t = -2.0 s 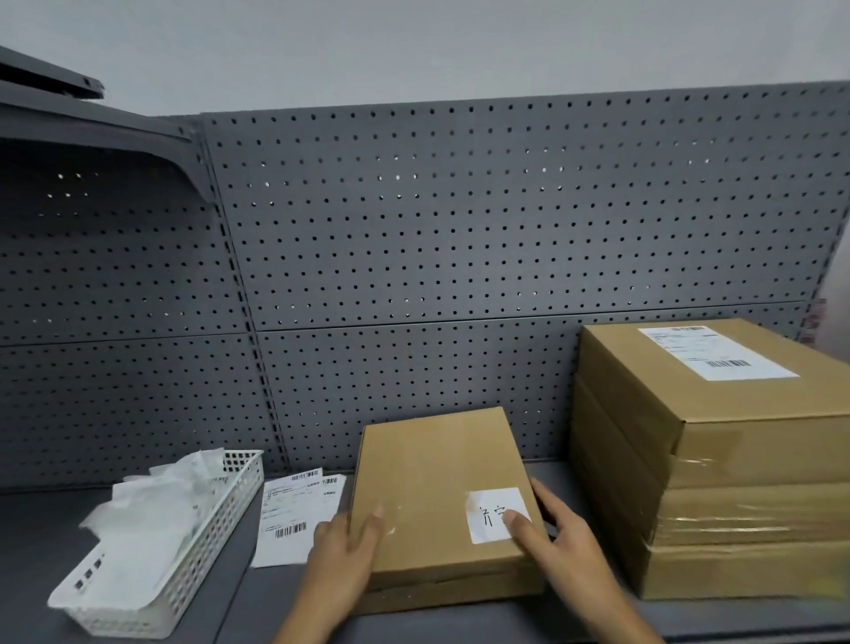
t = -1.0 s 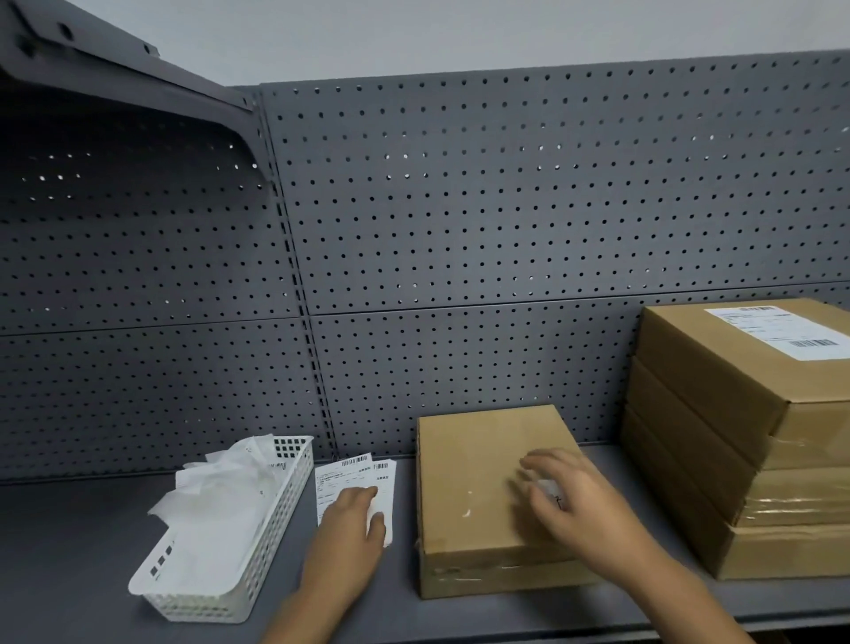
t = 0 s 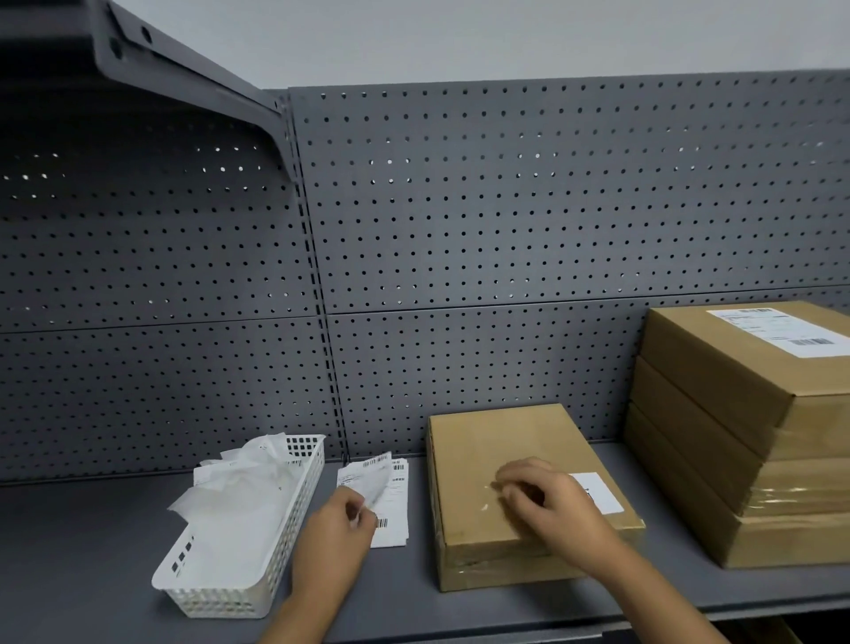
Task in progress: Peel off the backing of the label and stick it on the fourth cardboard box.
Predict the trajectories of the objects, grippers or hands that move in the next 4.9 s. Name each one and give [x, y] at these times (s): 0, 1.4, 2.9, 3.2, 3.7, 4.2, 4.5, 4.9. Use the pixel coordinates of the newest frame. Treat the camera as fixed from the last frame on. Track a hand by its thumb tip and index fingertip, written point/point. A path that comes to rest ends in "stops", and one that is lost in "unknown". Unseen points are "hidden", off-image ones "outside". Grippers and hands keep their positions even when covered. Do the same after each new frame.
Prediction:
white barcode shipping label: [367, 485] [474, 430] [500, 439] [506, 445] [513, 453] stops
left hand: [366, 514]/[364, 513] [479, 454]/[482, 421] [489, 456]/[500, 434] [498, 460]/[507, 436] [506, 465]/[514, 439] stops
right hand: [506, 490]/[494, 484] [497, 459]/[482, 426] [512, 469]/[503, 448] [518, 471]/[507, 447] stops

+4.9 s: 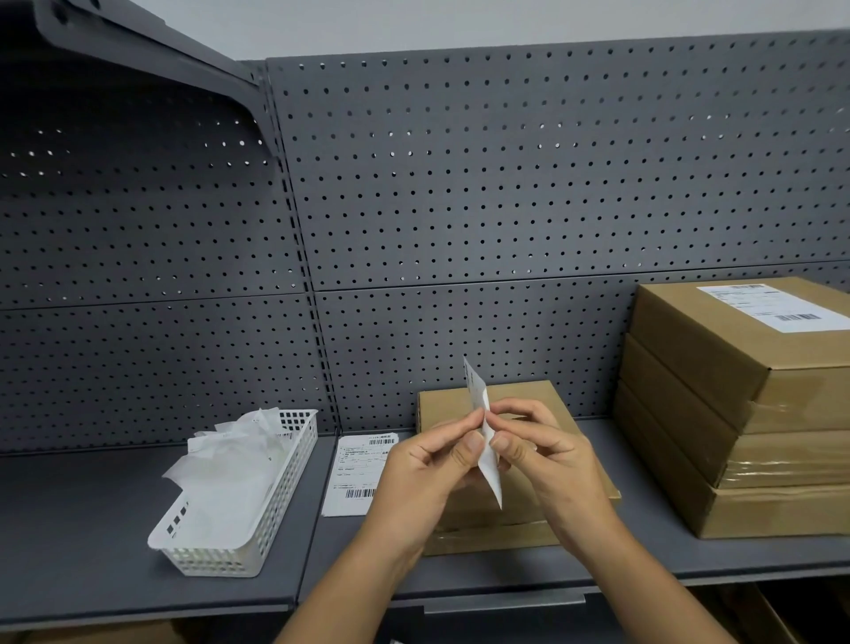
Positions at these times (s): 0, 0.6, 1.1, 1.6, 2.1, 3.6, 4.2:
white barcode shipping label: [483, 429] [490, 431] [501, 427] [517, 429] [497, 439] [462, 443] [372, 437]
translucent label backing sheet: hidden hidden [505, 427] [522, 426] [505, 437] [526, 436] [496, 400]
left hand: [477, 436]/[483, 412] [481, 434]/[489, 409] [480, 433]/[492, 412] [483, 429]/[504, 418] [475, 436]/[493, 440] [462, 439]/[448, 416] [341, 446]/[319, 413]
right hand: [496, 441]/[484, 419] [495, 438]/[490, 416] [493, 434]/[486, 439] [485, 434]/[480, 437] [518, 435]/[516, 444] [514, 430]/[534, 376] [528, 390]/[537, 368]

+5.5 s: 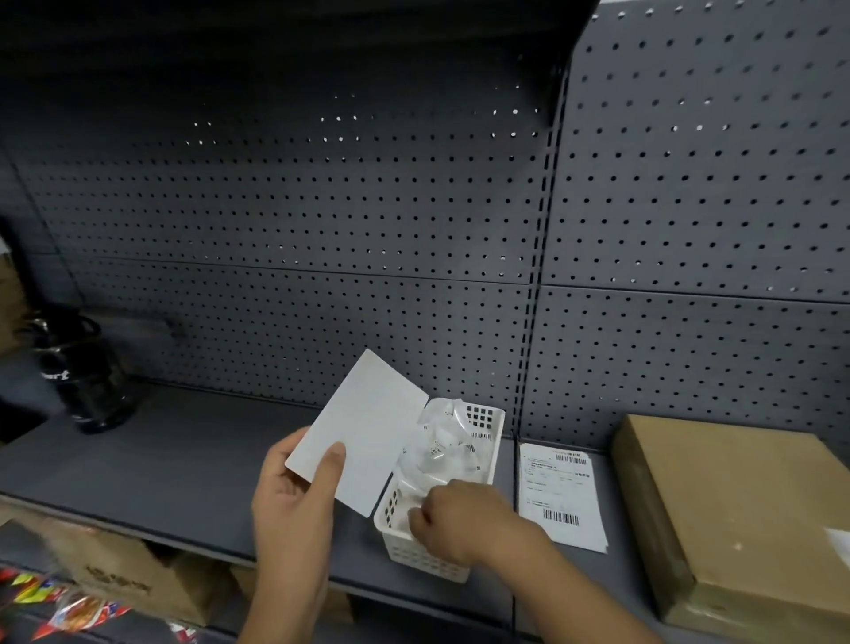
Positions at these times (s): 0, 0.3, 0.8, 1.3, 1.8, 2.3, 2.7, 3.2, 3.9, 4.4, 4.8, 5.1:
white barcode shipping label: [359, 432] [348, 423] [364, 411] [539, 456] [729, 473] [842, 499] [820, 449] [819, 443] [796, 472] [773, 479] [766, 479] [770, 491]
left hand: [338, 447]/[322, 430] [330, 438]/[314, 423] [345, 425]/[329, 408] [545, 472]/[558, 447] [780, 549]/[730, 484] [821, 518]/[745, 452] [787, 470]/[748, 438] [779, 456]/[739, 429] [784, 500]/[780, 476] [756, 525]/[759, 494] [744, 520]/[756, 496] [759, 507]/[748, 451]
right hand: [411, 503]/[438, 531] [427, 521]/[434, 526] [469, 491]/[460, 486] [631, 409]/[573, 428] [758, 459]/[744, 450] outside outside outside [833, 518]/[818, 461] [819, 530]/[803, 459] [806, 527]/[795, 450] [798, 531]/[789, 449]

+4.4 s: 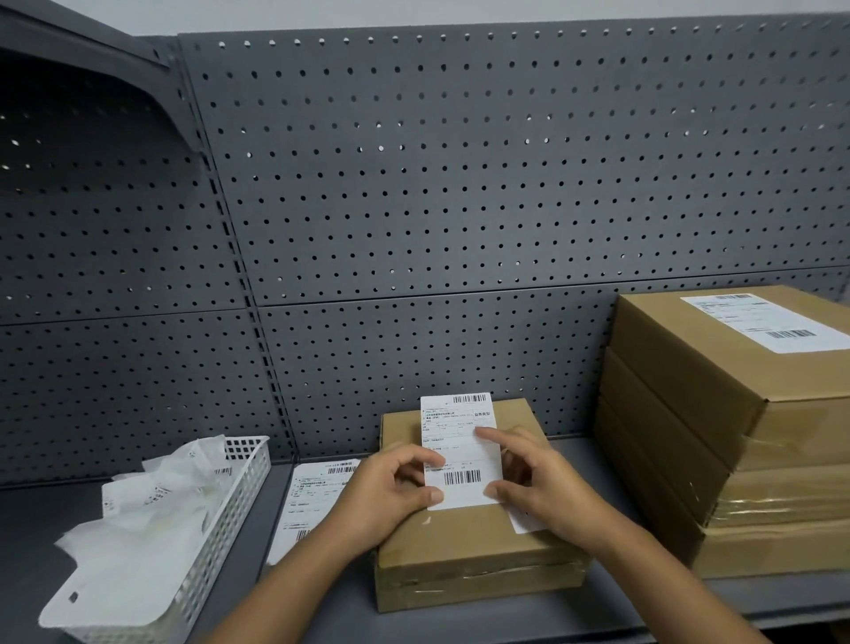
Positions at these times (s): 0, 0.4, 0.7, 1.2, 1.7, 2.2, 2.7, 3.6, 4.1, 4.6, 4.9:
left hand: [442, 497]/[444, 468] [438, 494]/[445, 470] [448, 479]/[440, 431] [446, 481]/[433, 421] [437, 461]/[426, 406] [440, 446]/[426, 403] [439, 426]/[414, 409] [430, 411]/[412, 414] [415, 409]/[408, 408] [436, 412]/[412, 410] [442, 428]/[418, 416]
right hand: [490, 486]/[477, 428] [488, 485]/[476, 421] [473, 492]/[474, 421] [482, 471]/[481, 409] [471, 463]/[475, 406] [463, 442]/[474, 395] [461, 426]/[476, 422] [475, 404]/[488, 417] [489, 404]/[492, 413] [466, 412]/[487, 422] [467, 439]/[480, 441]

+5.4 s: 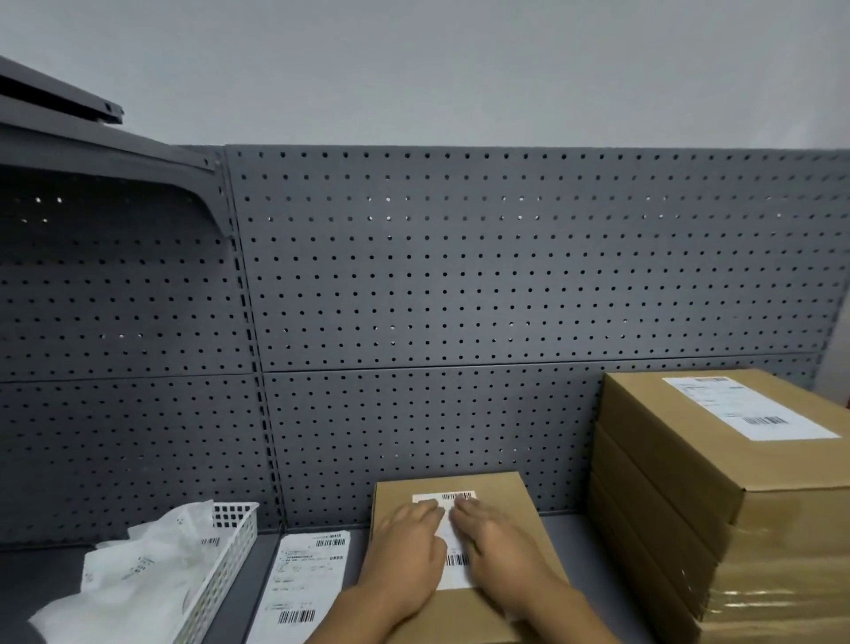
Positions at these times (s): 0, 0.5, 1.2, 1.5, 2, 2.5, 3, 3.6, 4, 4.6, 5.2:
cardboard box with handwritten sticker: [462, 564] [462, 564] [462, 564] [462, 564] [462, 564] [467, 590] [454, 579] [522, 462] [692, 409] [806, 392] [808, 397]
white barcode shipping label: [450, 538] [450, 538] [450, 538] [450, 538] [450, 538] [453, 545] [442, 527] [501, 399] [658, 344] [785, 339] [783, 347]
left hand: [433, 529]/[442, 497] [439, 545]/[442, 507] [443, 560]/[446, 539] [440, 576]/[444, 537] [407, 559]/[390, 517] [410, 585]/[369, 557] [386, 571]/[386, 553] [426, 440]/[442, 445] [601, 388]/[593, 392] [778, 375]/[731, 384] [759, 372]/[721, 387]
right hand: [464, 529]/[450, 513] [472, 523]/[468, 535] [486, 551]/[461, 545] [501, 574]/[462, 556] [549, 575]/[527, 584] [545, 589]/[535, 583] [538, 567]/[528, 559] [645, 436]/[627, 460] [837, 365]/[814, 391] outside outside

